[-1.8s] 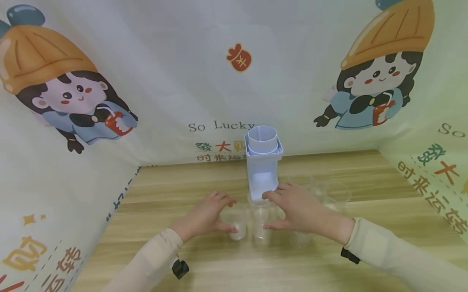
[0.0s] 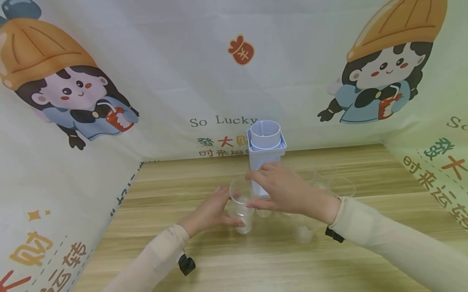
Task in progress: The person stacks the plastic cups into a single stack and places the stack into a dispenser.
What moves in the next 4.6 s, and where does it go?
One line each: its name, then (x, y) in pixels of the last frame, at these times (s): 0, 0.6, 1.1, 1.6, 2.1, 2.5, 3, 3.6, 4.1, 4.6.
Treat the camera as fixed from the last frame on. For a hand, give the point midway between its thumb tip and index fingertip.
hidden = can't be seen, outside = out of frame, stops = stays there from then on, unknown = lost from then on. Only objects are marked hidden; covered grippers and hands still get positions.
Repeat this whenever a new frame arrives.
clear plastic cup: (243, 200) (241, 208) (242, 211) stops
right hand: (241, 188) (237, 196) (235, 199) (234, 200) (235, 202) (235, 202) (235, 199) (250, 181) (253, 188) (255, 189)

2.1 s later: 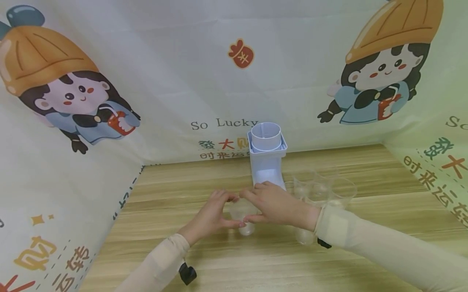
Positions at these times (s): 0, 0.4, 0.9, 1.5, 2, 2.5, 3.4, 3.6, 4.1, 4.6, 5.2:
clear plastic cup: (266, 206) (266, 206) (266, 206) (266, 206) (266, 206) (266, 206) (266, 206) (267, 203) (266, 196) (266, 188) (262, 183)
right hand: (236, 204) (237, 204) (237, 201) (252, 183) (255, 190) (256, 191) (256, 190) (256, 190) (257, 182) (256, 174) (253, 170)

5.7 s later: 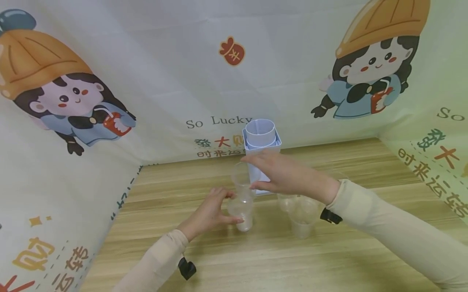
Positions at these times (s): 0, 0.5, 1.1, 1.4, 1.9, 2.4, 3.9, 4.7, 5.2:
clear plastic cup: (244, 181) (239, 192) (240, 204) (240, 208) stops
right hand: (240, 172) (235, 182) (233, 194) (233, 197) (234, 198) (235, 199) (273, 182) stops

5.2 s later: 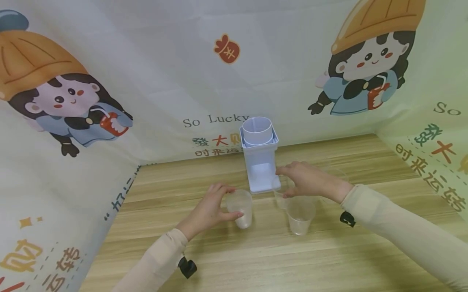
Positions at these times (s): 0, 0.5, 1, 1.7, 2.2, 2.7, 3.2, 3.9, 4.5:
clear plastic cup: (284, 193) (281, 187) (274, 183) (267, 179) (254, 178) (241, 182) (237, 190) (238, 201) (239, 204)
right hand: (271, 181) (269, 175) (262, 172) (256, 168) (245, 166) (234, 172) (230, 180) (229, 188) (228, 194)

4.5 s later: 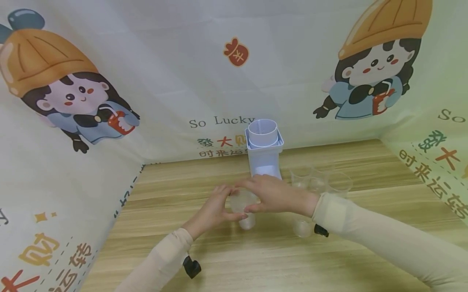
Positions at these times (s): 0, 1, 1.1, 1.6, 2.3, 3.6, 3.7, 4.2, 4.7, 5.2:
clear plastic cup: (303, 222) (303, 222) (303, 222) (303, 222) (303, 222) (303, 222) (303, 222) (305, 220) (302, 218) (294, 213)
right hand: (233, 194) (234, 197) (234, 197) (242, 188) (262, 187) (290, 209) (290, 209) (292, 209) (286, 203) (278, 195)

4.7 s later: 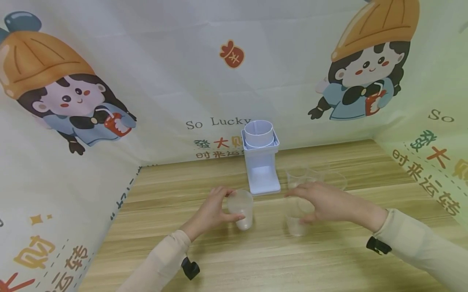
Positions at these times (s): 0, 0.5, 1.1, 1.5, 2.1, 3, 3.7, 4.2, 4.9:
clear plastic cup: (297, 216) (289, 211) (276, 200) (267, 191) (259, 185) (241, 183) (238, 187) (238, 195) (238, 202)
right hand: (282, 203) (274, 195) (264, 184) (259, 178) (252, 173) (236, 175) (233, 181) (232, 187) (231, 193)

